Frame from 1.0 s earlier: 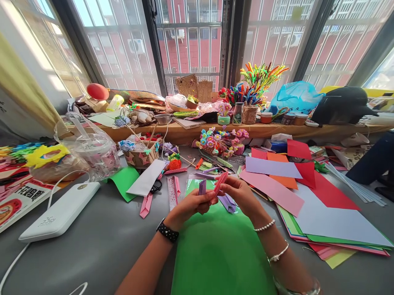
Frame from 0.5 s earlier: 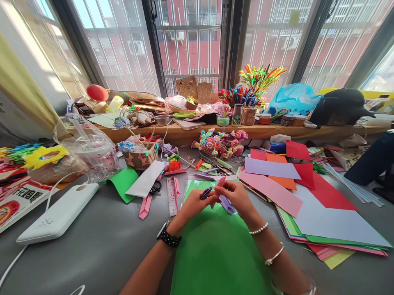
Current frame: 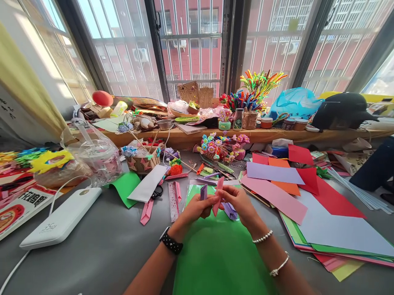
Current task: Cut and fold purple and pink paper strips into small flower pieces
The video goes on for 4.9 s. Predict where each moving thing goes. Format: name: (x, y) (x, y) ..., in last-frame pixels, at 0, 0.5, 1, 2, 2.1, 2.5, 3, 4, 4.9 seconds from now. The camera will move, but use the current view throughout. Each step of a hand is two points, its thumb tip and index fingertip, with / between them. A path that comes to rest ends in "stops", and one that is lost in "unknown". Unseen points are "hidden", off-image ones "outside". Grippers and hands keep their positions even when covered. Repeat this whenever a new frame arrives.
folded pink paper piece: (218, 196) (229, 187) (222, 192) (217, 197) (218, 198) (217, 198) (218, 203) (221, 193) (217, 193)
folded purple paper piece: (204, 193) (204, 194) (205, 193) (213, 196) (213, 197) (214, 197) (214, 201) (222, 191) hidden
left hand: (220, 197)/(223, 210) (208, 186)/(210, 192) (209, 186)/(214, 187) (216, 192)/(221, 191) (216, 192)/(221, 191) (217, 195)/(221, 194) (220, 202)/(223, 194) (217, 199)/(223, 191) (218, 195)/(225, 189)
right hand: (218, 190)/(218, 195) (229, 181)/(226, 186) (220, 188)/(218, 194) (214, 194)/(215, 193) (215, 194)/(217, 192) (216, 194)/(220, 197) (217, 198)/(221, 202) (217, 191)/(221, 199) (222, 186)/(221, 184)

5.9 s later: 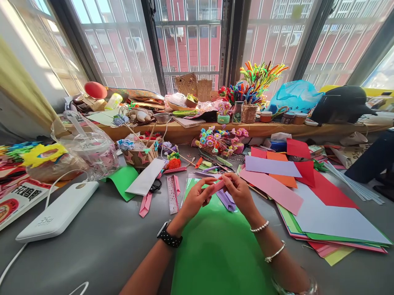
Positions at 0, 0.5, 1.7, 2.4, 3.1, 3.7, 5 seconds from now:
folded pink paper piece: (216, 187) (214, 184) (210, 183) (208, 186) (209, 183) (211, 188) (207, 184)
left hand: (215, 185)/(218, 183) (215, 187)/(217, 180) (207, 182)/(209, 176) (205, 189)/(210, 178) (198, 189)/(202, 176) (200, 193)/(204, 181) (200, 189)/(201, 172)
right hand: (223, 177)/(220, 180) (227, 175)/(223, 178) (221, 180)/(217, 181) (217, 188)/(213, 183) (221, 185)/(216, 178) (222, 191)/(216, 183) (219, 188)/(213, 181)

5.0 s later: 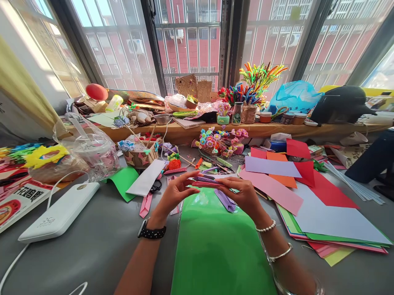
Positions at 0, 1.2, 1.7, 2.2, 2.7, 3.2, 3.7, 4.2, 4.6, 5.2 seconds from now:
folded pink paper piece: (207, 184) (207, 184) (205, 184) (205, 185) (206, 187) (201, 192) (204, 190) stops
folded purple paper piece: (207, 179) (210, 180) (209, 179) (209, 181) (212, 180) (219, 175) (218, 176) (212, 182) (212, 182) (206, 184)
left hand: (200, 190)/(201, 172) (210, 177)/(217, 172) (211, 179)/(217, 170) (207, 179)/(215, 169) (206, 179)/(213, 169) (203, 177)/(205, 185) (204, 179)/(209, 175) (199, 175)/(201, 179) (199, 177)/(200, 177) (201, 177)/(207, 173)
right hand: (219, 188)/(213, 181) (218, 183)/(214, 182) (218, 184)/(213, 182) (218, 184)/(213, 184) (218, 183)/(215, 184) (224, 177)/(221, 179) (223, 179)/(220, 179) (218, 183)/(215, 185) (217, 183)/(214, 185) (212, 188)/(210, 192)

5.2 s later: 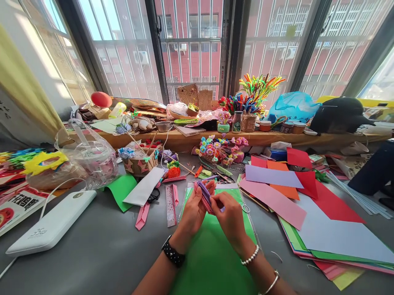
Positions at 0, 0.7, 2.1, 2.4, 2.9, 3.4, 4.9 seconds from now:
folded purple paper piece: (206, 194) (201, 194) (201, 189) (200, 191) (201, 192) (202, 189) (205, 205)
left hand: (200, 186)/(207, 182) (204, 188)/(207, 193) (207, 189)/(209, 187) (209, 195)/(205, 191) (207, 193)/(204, 194) (207, 196)/(203, 193) (205, 196)/(208, 193)
right hand: (212, 198)/(209, 203) (207, 203)/(204, 206) (212, 198)/(208, 197) (214, 199)/(208, 194) (214, 199)/(207, 192) (213, 199)/(207, 194) (210, 202)/(203, 212)

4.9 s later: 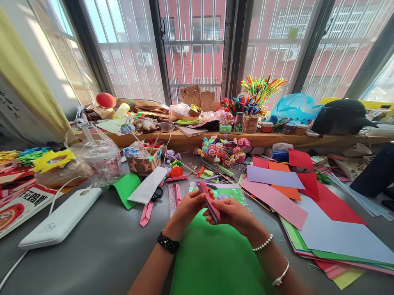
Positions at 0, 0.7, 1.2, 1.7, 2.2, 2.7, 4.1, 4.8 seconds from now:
folded pink paper piece: (211, 203) (209, 191) (205, 193) (204, 195) (206, 195) (206, 194) (206, 192) (211, 198)
folded purple paper piece: (207, 204) (204, 190) (204, 189) (205, 191) (207, 191) (207, 189) (207, 189) (213, 194)
right hand: (212, 201)/(206, 210) (212, 196)/(208, 198) (215, 197)/(210, 188) (215, 196)/(211, 186) (215, 197)/(213, 186) (216, 197)/(213, 188) (214, 197)/(212, 194) (216, 194)/(216, 200)

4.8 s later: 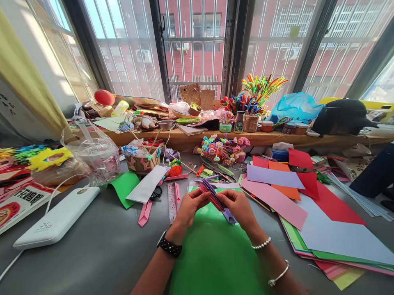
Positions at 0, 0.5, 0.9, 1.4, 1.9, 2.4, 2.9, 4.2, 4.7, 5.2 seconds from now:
folded pink paper piece: (211, 197) (207, 195) (210, 197) (206, 195) (208, 195) (203, 193) (206, 195) (204, 193) (207, 199) (208, 201)
folded purple paper piece: (213, 193) (211, 192) (211, 190) (218, 187) (213, 190) (217, 190) (213, 191) (206, 189) (207, 192) (211, 199)
left hand: (212, 194)/(211, 190) (211, 194)/(211, 190) (212, 196)/(212, 192) (205, 190)/(206, 184) (206, 190)/(208, 184) (201, 187)/(195, 176) (206, 190)/(202, 183) (212, 193)/(211, 189) (209, 192)/(210, 189) (210, 196)/(212, 191)
right hand: (216, 194)/(215, 200) (213, 198)/(214, 201) (214, 200)/(217, 201) (219, 194)/(219, 193) (216, 195)/(215, 196) (219, 193)/(218, 195) (217, 195)/(215, 195) (212, 199)/(208, 203) (212, 198)/(211, 201) (213, 202)/(210, 206)

